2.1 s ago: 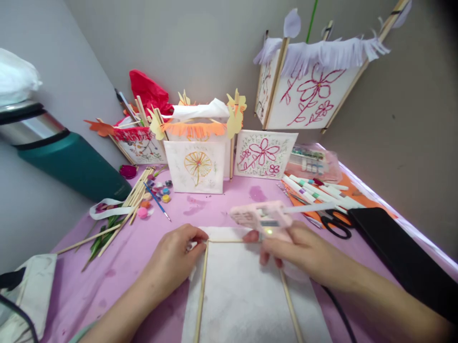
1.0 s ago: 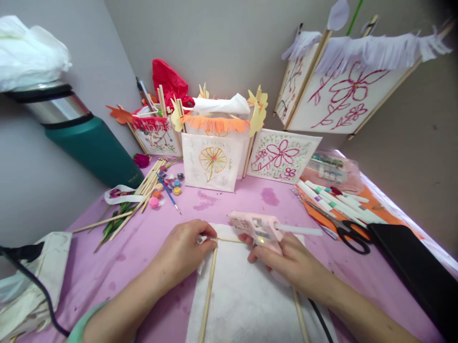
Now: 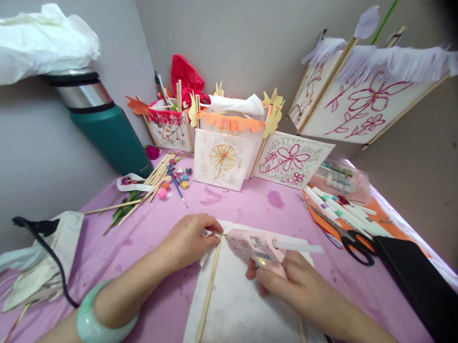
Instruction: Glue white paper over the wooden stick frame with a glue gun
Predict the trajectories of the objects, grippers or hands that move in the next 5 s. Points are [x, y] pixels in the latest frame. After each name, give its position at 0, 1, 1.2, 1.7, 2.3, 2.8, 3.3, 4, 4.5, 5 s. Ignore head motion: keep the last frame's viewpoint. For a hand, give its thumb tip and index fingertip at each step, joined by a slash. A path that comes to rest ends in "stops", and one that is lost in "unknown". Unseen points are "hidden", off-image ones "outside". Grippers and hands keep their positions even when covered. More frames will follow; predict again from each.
pink hot glue gun: [260, 249] [254, 248] [254, 248] [254, 248] [253, 252] [263, 250] [282, 242] [356, 255] [347, 256] [360, 240]
left hand: [216, 237]/[223, 233] [217, 238]/[222, 232] [217, 238]/[222, 233] [217, 239]/[222, 233] [217, 238]/[221, 233] [217, 238]/[224, 233] [216, 239]/[222, 232] [220, 236]/[219, 227] stops
right hand: [259, 269]/[251, 278] [252, 266]/[255, 292] [253, 266]/[257, 295] [253, 266]/[261, 295] [252, 267]/[262, 293] [255, 267]/[260, 289] [272, 262]/[263, 263] [352, 281]/[348, 289] [351, 284]/[353, 297] [350, 261]/[346, 273]

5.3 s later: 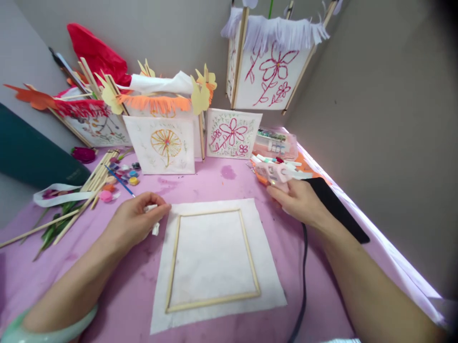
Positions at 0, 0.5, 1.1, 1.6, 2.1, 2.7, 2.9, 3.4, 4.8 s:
pink hot glue gun: [276, 172] [265, 182] [254, 183] stops
white paper sheet: [213, 255] [213, 255] [213, 255] [213, 255] [213, 255] [213, 255] [213, 255] [213, 255] [209, 279]
crumpled white tissue: [155, 227] [153, 222] [156, 231] [159, 242] [158, 255] hidden hidden hidden [89, 253]
left hand: [172, 205]/[164, 210] [160, 201]/[156, 203] [165, 206]/[170, 202] [171, 213]/[176, 215] [182, 224]/[174, 234] [177, 226]/[173, 236] [178, 226]/[173, 235] [178, 226]/[174, 234] outside/[166, 338]
right hand: [269, 186]/[274, 197] [260, 191]/[274, 186] [254, 191]/[263, 178] [246, 204]/[243, 207] [239, 217]/[250, 226] [243, 216]/[251, 225] [243, 215]/[250, 223] [241, 213]/[250, 221] [257, 329]/[254, 325]

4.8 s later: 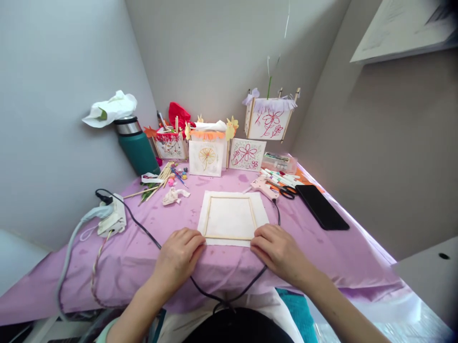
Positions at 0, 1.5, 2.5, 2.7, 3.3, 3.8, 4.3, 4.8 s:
left hand: [201, 242]/[205, 242] [201, 240]/[205, 240] [203, 231]/[204, 233] [203, 233]/[208, 232] [230, 245]/[235, 248] [235, 254]/[241, 246] [229, 245]/[235, 239] [207, 208]/[205, 212]
right hand: [255, 244]/[254, 248] [252, 234]/[254, 239] [253, 233]/[254, 236] [253, 232]/[253, 236] [247, 199]/[246, 201] [233, 195]/[232, 197] [233, 196]/[232, 198] [251, 205]/[256, 211]

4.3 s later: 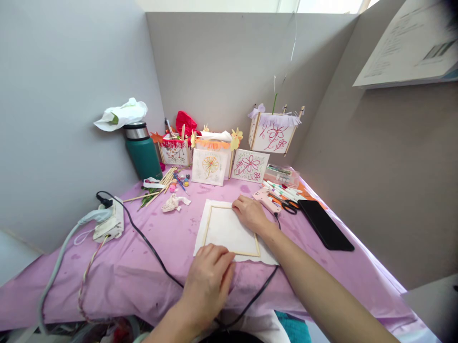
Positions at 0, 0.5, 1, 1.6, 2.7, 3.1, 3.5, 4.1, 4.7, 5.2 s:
white paper sheet: [229, 230] [229, 230] [229, 230] [229, 230] [236, 235] [236, 239] [237, 238] [238, 239] [237, 243] [237, 243]
left hand: [229, 260]/[236, 255] [208, 218]/[206, 222] [207, 219]/[204, 222] [207, 218]/[205, 221] [194, 258]/[197, 262] [195, 263]/[197, 267] [197, 244]/[201, 243] [201, 221]/[212, 213] [203, 220]/[211, 214] [204, 223]/[211, 215]
right hand: [235, 207]/[234, 209] [252, 218]/[257, 225] [256, 220]/[256, 225] [256, 220]/[256, 225] [274, 262]/[273, 270] [277, 268]/[276, 274] [274, 247]/[269, 251] [263, 224]/[257, 220] [264, 225]/[258, 223] [227, 214]/[224, 215]

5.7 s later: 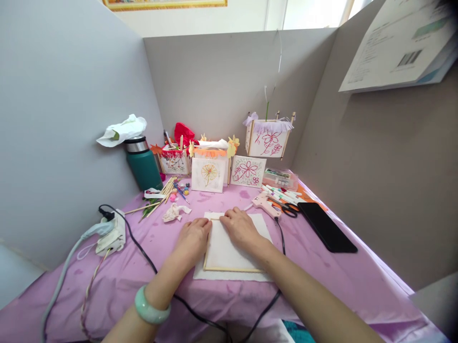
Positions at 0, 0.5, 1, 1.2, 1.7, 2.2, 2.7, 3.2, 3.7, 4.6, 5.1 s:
pink hot glue gun: [265, 203] [265, 203] [265, 203] [265, 203] [264, 201] [294, 215] [297, 239] [240, 266] [232, 268] stops
left hand: [207, 231]/[213, 228] [207, 231]/[214, 224] [207, 231]/[213, 224] [203, 230]/[210, 225] [204, 229]/[207, 229] [205, 247]/[207, 248] [199, 279]/[205, 277] [201, 279]/[204, 277] [200, 279]/[206, 273] [199, 279]/[203, 278] [199, 279]/[203, 279]
right hand: [226, 223]/[223, 224] [225, 225]/[223, 225] [223, 226]/[220, 225] [237, 216]/[232, 212] [269, 208]/[270, 203] [297, 225]/[278, 217] [296, 242]/[282, 243] [241, 268]/[227, 289] [230, 276]/[223, 299] [225, 276]/[224, 307] [224, 277]/[224, 306]

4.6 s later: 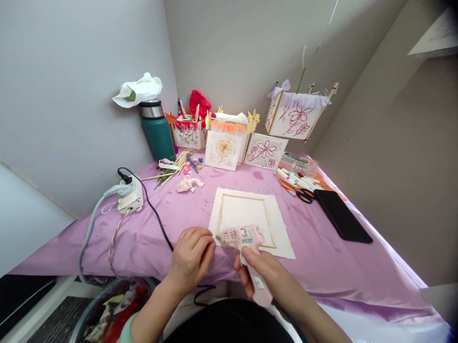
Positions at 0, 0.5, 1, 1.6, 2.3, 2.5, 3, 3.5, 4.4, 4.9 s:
pink hot glue gun: [245, 239] [245, 240] [245, 240] [244, 239] [244, 240] [244, 240] [247, 240] [245, 240] [257, 243] [270, 247]
right hand: [240, 244]/[236, 269] [240, 245]/[236, 269] [238, 245]/[236, 269] [238, 246]/[236, 268] [237, 246]/[235, 268] [236, 246]/[235, 269] [240, 246]/[238, 270] [238, 246]/[237, 270] [249, 249]/[248, 275] [262, 254]/[262, 283]

